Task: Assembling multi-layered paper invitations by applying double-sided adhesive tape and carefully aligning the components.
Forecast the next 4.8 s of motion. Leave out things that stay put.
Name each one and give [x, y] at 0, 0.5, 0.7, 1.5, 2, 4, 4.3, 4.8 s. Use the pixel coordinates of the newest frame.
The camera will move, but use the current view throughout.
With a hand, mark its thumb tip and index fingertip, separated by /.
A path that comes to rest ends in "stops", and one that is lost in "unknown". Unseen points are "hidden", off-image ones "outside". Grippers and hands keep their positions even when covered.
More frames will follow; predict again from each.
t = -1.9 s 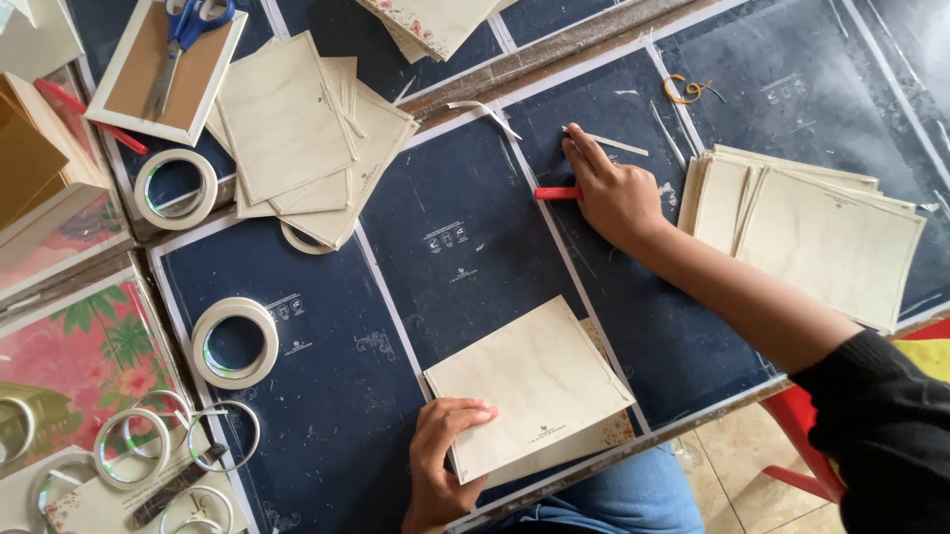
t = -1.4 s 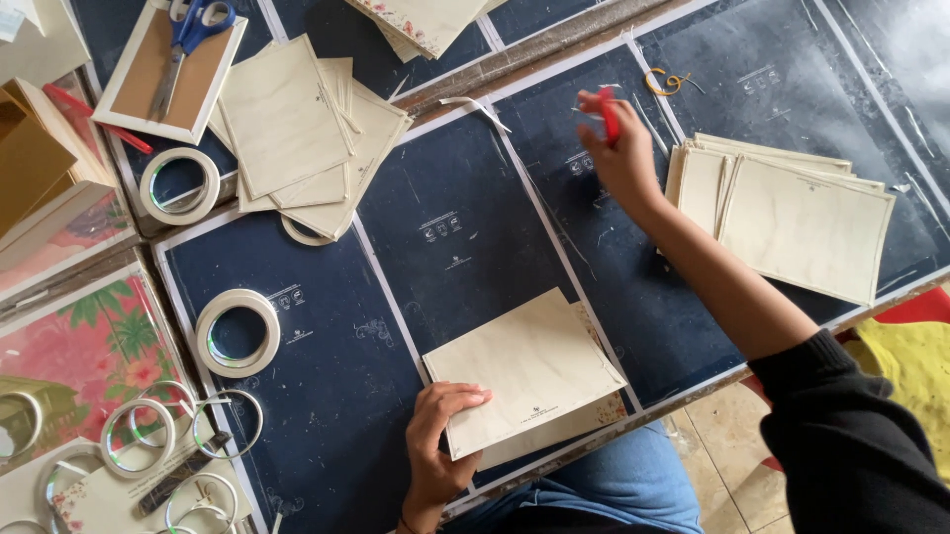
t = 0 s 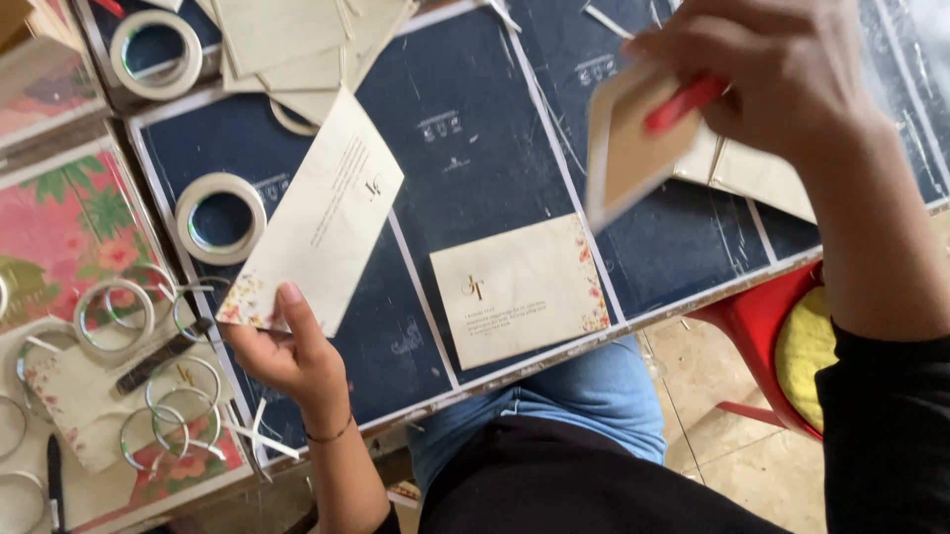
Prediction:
red stick tool: [686, 102] [476, 353] [456, 329] [592, 240] [491, 329] [770, 312] [622, 366] [515, 374]
cream folded monogram card: [319, 223] [305, 246] [314, 244] [471, 206] [477, 218] [276, 269] [386, 277] [459, 269]
brown board with white border: [641, 141] [518, 286] [494, 327] [535, 338] stops
left hand: [283, 296]/[247, 286] [269, 313]/[221, 310] [276, 320]/[236, 307] [464, 323]/[480, 311] [470, 326]/[496, 335] [223, 328]/[212, 301] [297, 299]/[307, 300] [363, 320]/[454, 293]
right hand: [683, 57]/[643, 49] [474, 360]/[450, 359] [452, 324]/[447, 305] [537, 256]/[564, 227] [500, 331]/[500, 322] [728, 376]/[706, 371] [588, 400]/[580, 380] [522, 350]/[521, 342]

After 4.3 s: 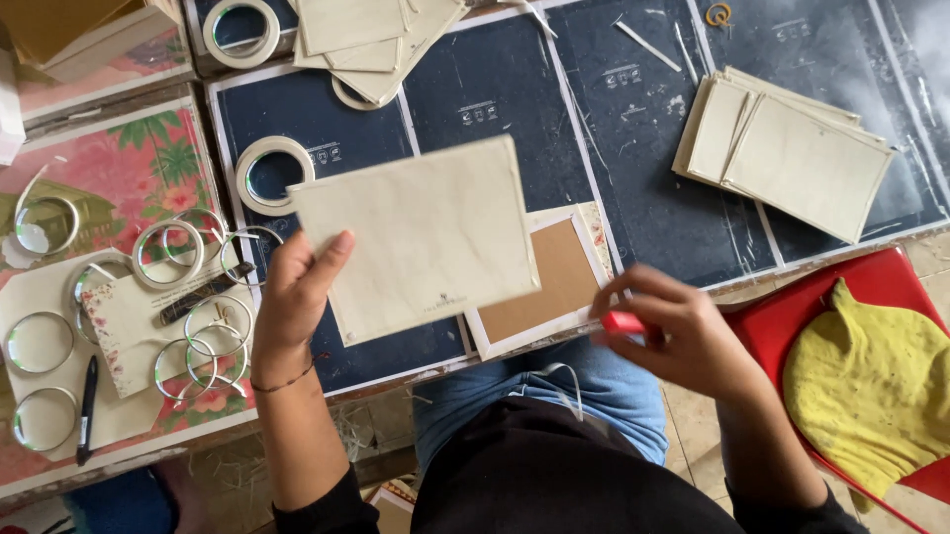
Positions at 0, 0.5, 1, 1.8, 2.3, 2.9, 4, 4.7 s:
red stick tool: [628, 323] [529, 326] [500, 327] [655, 258] [622, 276] [587, 297] hidden [662, 164]
cream folded monogram card: [419, 237] [487, 227] [512, 200] [470, 220] [408, 338] [446, 296] [634, 171] [582, 235]
left hand: [340, 245]/[347, 250] [398, 261]/[479, 254] [488, 304]/[495, 274] [433, 301]/[412, 309] [347, 348]/[369, 341] [385, 318]/[401, 308] [556, 307]/[544, 260] [492, 263]/[491, 253]
right hand: [595, 353]/[588, 334] [538, 303]/[536, 301] [517, 309]/[516, 307] [631, 291]/[655, 271] unknown

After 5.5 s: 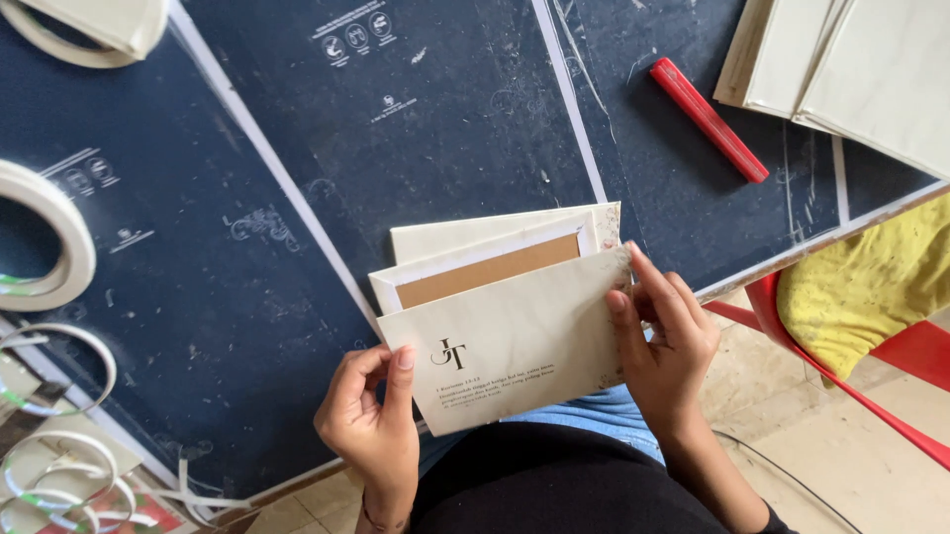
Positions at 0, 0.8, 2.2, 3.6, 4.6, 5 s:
cream folded monogram card: [512, 338] [495, 311] [499, 315] [503, 315] [493, 315] [490, 311]
left hand: [405, 350]/[397, 358] [393, 318]/[388, 332] [394, 309]/[388, 331] [400, 305]/[391, 323] [388, 297]/[380, 313] [387, 297]/[379, 312]
right hand: [620, 292]/[632, 257] [592, 259]/[605, 230] [593, 256]/[606, 230] [599, 276]/[617, 245] [597, 339]/[606, 279] [600, 334]/[605, 294]

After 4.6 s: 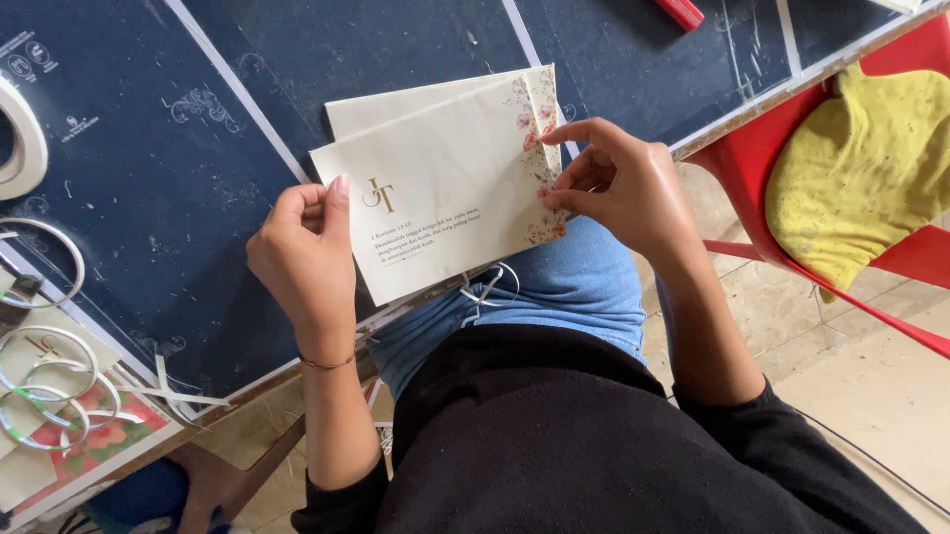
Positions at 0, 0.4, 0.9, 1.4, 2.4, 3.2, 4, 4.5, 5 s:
red stick tool: [678, 10] [678, 10] [678, 10] [678, 10] [678, 10] outside [479, 105] [333, 243] [432, 152]
left hand: [334, 178]/[330, 199] [334, 180]/[330, 199] [334, 181]/[326, 200] [337, 179]/[321, 201] [389, 230]/[295, 168] [481, 220]/[431, 137] [451, 287]/[425, 255] [441, 302]/[423, 280] [449, 289]/[431, 263]
right hand: [544, 207]/[545, 141] [550, 209]/[549, 163] [546, 214]/[549, 180] [539, 220]/[551, 190] [536, 227]/[489, 158] [587, 34]/[592, 43] [489, 137]/[467, 108] [343, 236]/[301, 227] [443, 169]/[416, 152]

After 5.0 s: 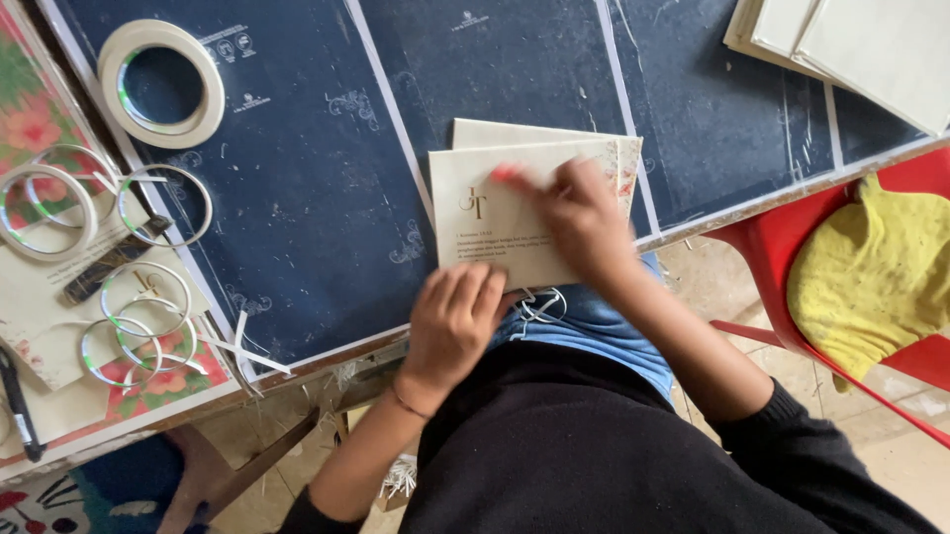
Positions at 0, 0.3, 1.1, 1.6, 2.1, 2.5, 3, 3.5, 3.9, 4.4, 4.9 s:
red stick tool: [512, 178] [663, 146] [695, 170] [607, 277] [720, 158] [658, 163] [592, 245] [608, 213] [673, 169] [654, 151] [638, 224]
cream folded monogram card: [522, 215] [530, 215] [529, 220] [526, 225] [535, 237] [546, 158] [561, 142] [559, 182] [560, 182] [560, 180] [560, 223]
left hand: [516, 294]/[509, 266] [518, 292]/[530, 241] [530, 305]/[566, 230] [528, 317]/[557, 236] [536, 205]/[519, 205] [486, 89]/[469, 94] [495, 106]/[497, 91] [504, 124]/[507, 125] [509, 146]/[513, 135] [506, 167]/[517, 142] [513, 204]/[540, 179]
right hand: [537, 186]/[518, 167] [669, 162]/[670, 130] [702, 192]/[695, 173] [590, 289]/[592, 262] [662, 197]/[707, 163] [648, 178]/[653, 143] [597, 251]/[588, 226] [600, 228]/[606, 230] [644, 197]/[654, 192] [631, 176]/[642, 166] [631, 250]/[632, 233]

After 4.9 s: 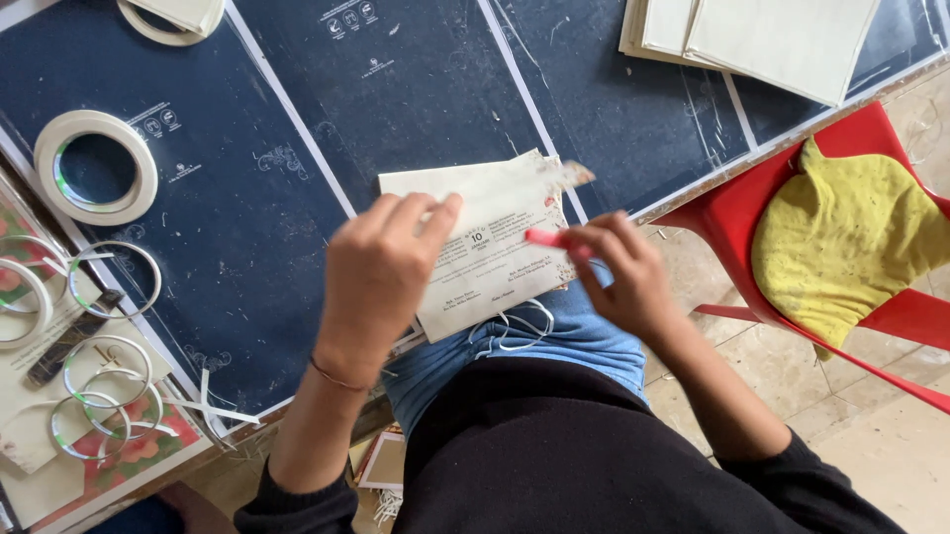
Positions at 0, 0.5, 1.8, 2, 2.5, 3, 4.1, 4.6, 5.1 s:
red stick tool: [549, 239] [497, 225] [605, 151] stops
cream folded monogram card: [487, 245] [467, 232] [493, 236] [494, 240] [462, 238] [427, 201] [447, 164] [445, 171] [441, 245]
cream floral invitation: [416, 182] [416, 182] [416, 182] [416, 182] [438, 180] [374, 171] outside outside [214, 218]
left hand: [442, 233]/[460, 208] [508, 306]/[503, 272] [447, 271]/[398, 235] [446, 270]/[404, 234] [390, 264]/[330, 215] [354, 238]/[307, 198] [373, 201]/[350, 193] [372, 209]/[357, 202] [363, 265]/[349, 260]
right hand: [570, 258]/[566, 242] [532, 243]/[517, 233] [589, 223]/[618, 241] [577, 257]/[586, 263] [555, 262]/[561, 207] [555, 88]/[504, 35] outside outside unknown

